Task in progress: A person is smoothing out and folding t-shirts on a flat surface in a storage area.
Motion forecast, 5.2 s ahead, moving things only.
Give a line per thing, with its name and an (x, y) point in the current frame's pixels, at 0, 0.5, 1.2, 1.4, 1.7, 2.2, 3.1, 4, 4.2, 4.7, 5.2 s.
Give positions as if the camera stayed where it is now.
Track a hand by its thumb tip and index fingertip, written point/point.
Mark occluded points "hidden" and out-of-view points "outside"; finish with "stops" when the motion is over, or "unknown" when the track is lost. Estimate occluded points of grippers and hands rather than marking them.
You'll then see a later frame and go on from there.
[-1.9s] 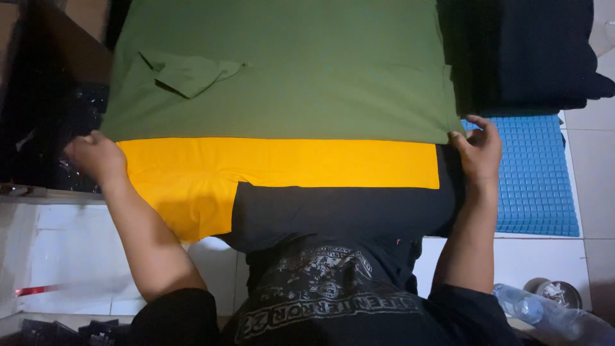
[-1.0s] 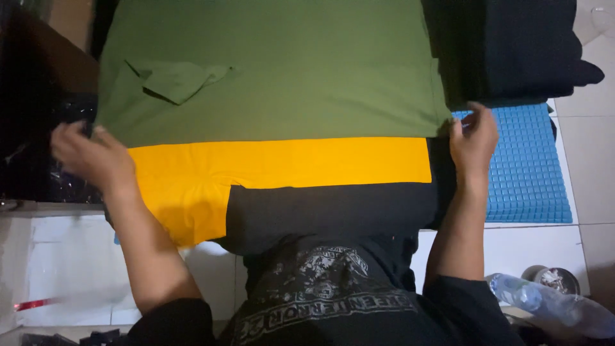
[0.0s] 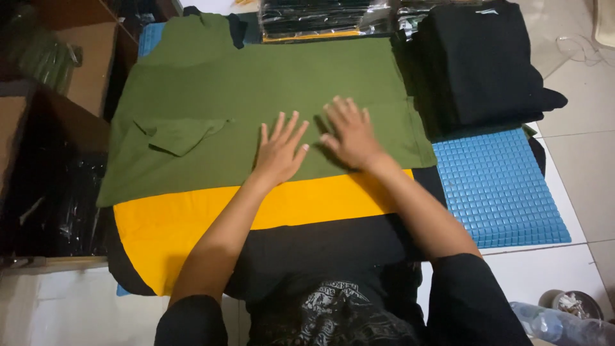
olive green t-shirt: (269, 104) (265, 113) (253, 116) (268, 114) (275, 116) (273, 116) (274, 113) (267, 111) (266, 108) (265, 112) (262, 114)
left hand: (306, 146)/(306, 124) (274, 158)/(266, 135) (153, 177)/(142, 173) (143, 152)/(140, 152) (137, 127)/(133, 124) (163, 106)/(144, 100) (153, 81)/(143, 81) (125, 144)/(122, 136) (118, 163)/(125, 153) (136, 142)/(129, 146) (125, 139)/(123, 143)
right hand: (324, 134)/(326, 109) (346, 142)/(364, 112) (298, 151)/(296, 120) (224, 158)/(202, 137) (198, 131)/(194, 124) (197, 104)/(210, 92) (216, 96)/(218, 94) (201, 123)/(196, 124) (203, 151)/(200, 149) (212, 167)/(198, 164) (214, 166)/(197, 162)

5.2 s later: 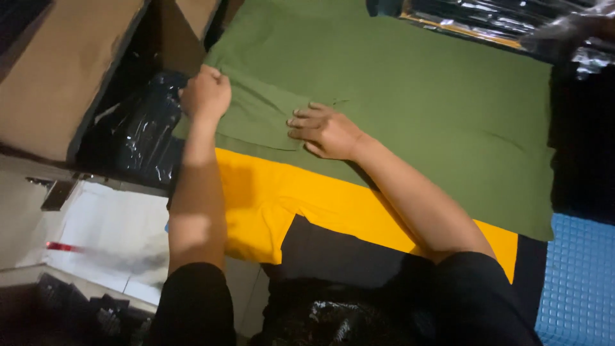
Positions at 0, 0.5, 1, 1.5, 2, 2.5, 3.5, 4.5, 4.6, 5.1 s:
olive green t-shirt: (375, 104) (372, 103) (377, 100) (377, 97) (373, 100) (375, 103) (381, 105) (371, 158) (371, 158) (349, 154)
left hand: (222, 76)/(217, 79) (229, 61)/(227, 74) (232, 60)/(220, 77) (248, 65)/(242, 53) (299, 91)/(305, 76) (304, 117)/(304, 83) (193, 136)/(208, 109) (281, 129)/(286, 98) (337, 102)/(342, 79) (365, 69)/(361, 63)
right hand: (304, 142)/(289, 132) (322, 118)/(303, 92) (325, 99)/(319, 90) (326, 97)/(314, 81) (307, 121)/(294, 100) (386, 141)/(402, 106) (544, 212)/(537, 191) (586, 178)/(583, 152) (563, 130)/(554, 108) (532, 104)/(546, 106)

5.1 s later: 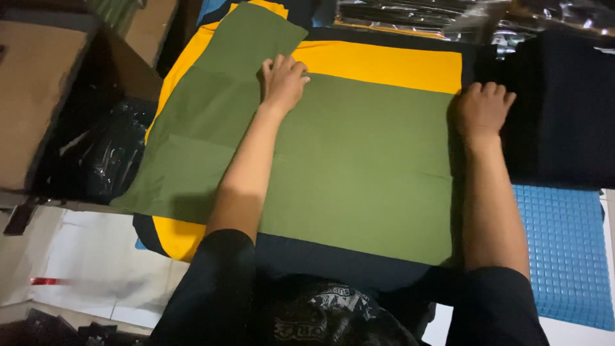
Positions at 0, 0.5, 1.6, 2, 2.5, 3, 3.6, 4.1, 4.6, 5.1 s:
olive green t-shirt: (307, 159) (311, 167) (299, 179) (296, 175) (314, 187) (316, 188) (296, 184) (305, 187) (303, 187) (309, 187)
left hand: (307, 78)/(303, 73) (293, 85)/(293, 82) (167, 108)/(167, 103) (165, 115)/(161, 111) (150, 121)/(161, 112) (155, 120)/(164, 114) (243, 169)/(241, 161) (256, 206)/(249, 204) (256, 214)/(250, 200) (184, 235)/(184, 218)
right hand: (462, 92)/(475, 92) (503, 133)/(496, 126) (300, 87)/(318, 93) (271, 79)/(279, 78) (221, 247)/(204, 233) (240, 235)/(221, 226) (449, 211)/(445, 188) (499, 219)/(489, 196) (475, 240)/(480, 212) (287, 237)/(274, 218)

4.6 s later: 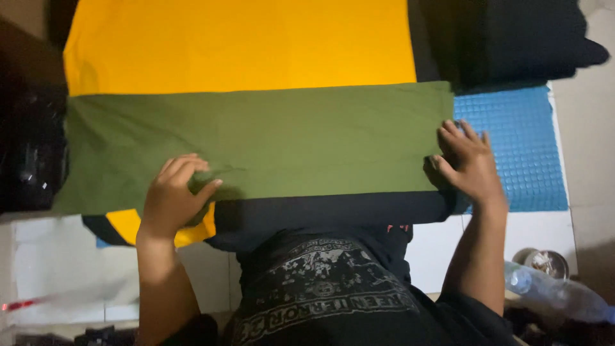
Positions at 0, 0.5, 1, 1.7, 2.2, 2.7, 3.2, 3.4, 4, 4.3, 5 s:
left hand: (214, 184)/(204, 171) (143, 224)/(137, 207) (134, 226)/(132, 221) (76, 124)/(86, 124) (107, 153)/(96, 151) (76, 94)/(76, 87) (119, 104)/(101, 95) (108, 150)/(89, 160) (100, 164)/(97, 169) (121, 142)/(105, 131) (225, 135)/(195, 101)
right hand: (437, 158)/(438, 129) (249, 198)/(230, 183) (189, 214)/(194, 205) (192, 122)/(192, 81) (214, 150)/(199, 107) (226, 147)/(214, 109) (290, 135)/(292, 92) (274, 170)/(258, 146) (233, 169)/(218, 154) (234, 159)/(219, 140) (373, 112)/(392, 76)

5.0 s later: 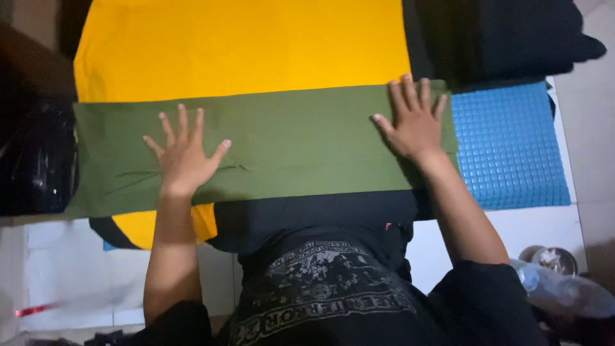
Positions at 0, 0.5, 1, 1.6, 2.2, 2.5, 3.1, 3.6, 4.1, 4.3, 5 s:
olive green t-shirt: (264, 147) (268, 145) (281, 144) (271, 152) (218, 154) (214, 153) (216, 155) (211, 153) stops
left hand: (229, 143)/(200, 110) (391, 107)/(393, 81) (438, 85)/(440, 80) (308, 116)/(306, 111) (281, 135)/(268, 124) (261, 134)/(250, 121) (295, 127)/(282, 96) (289, 158)/(280, 126) (295, 189)/(293, 159) (293, 189)/(282, 156) (289, 185)/(270, 154)
right hand: (373, 116)/(390, 81) (442, 140)/(454, 122) (458, 143)/(476, 123) (421, 131)/(421, 95) (303, 144)/(300, 117) (347, 119)/(350, 99) (303, 126)/(318, 92) (323, 181)/(353, 128) (342, 161)/(359, 126) (411, 143)/(444, 124) (400, 135)/(418, 126)

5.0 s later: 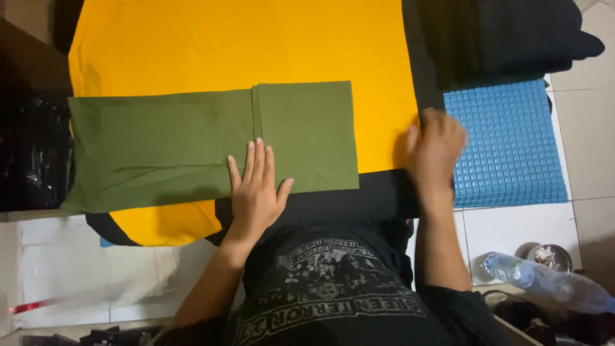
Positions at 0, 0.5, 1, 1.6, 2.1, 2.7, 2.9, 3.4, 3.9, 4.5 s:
olive green t-shirt: (213, 145) (211, 147) (290, 133) (266, 136) (249, 138) (243, 137) (237, 134) (290, 37) (299, 82) (297, 86)
left hand: (291, 179)/(272, 148) (287, 178)/(265, 149) (352, 171)/(337, 135) (275, 117)/(297, 111) (190, 137)/(181, 125) (188, 146)/(163, 123) (240, 143)/(217, 125) (192, 35)/(228, 18) (263, 131)/(246, 111) (254, 140)/(247, 138)
right hand: (403, 130)/(421, 121) (337, 136)/(347, 123) (422, 111)/(424, 88) (317, 125)/(318, 72) (302, 108)/(308, 87) (289, 126)/(304, 122) (283, 111)/(288, 113) (281, 120)/(266, 89) (349, 132)/(358, 114) (351, 135)/(355, 118)

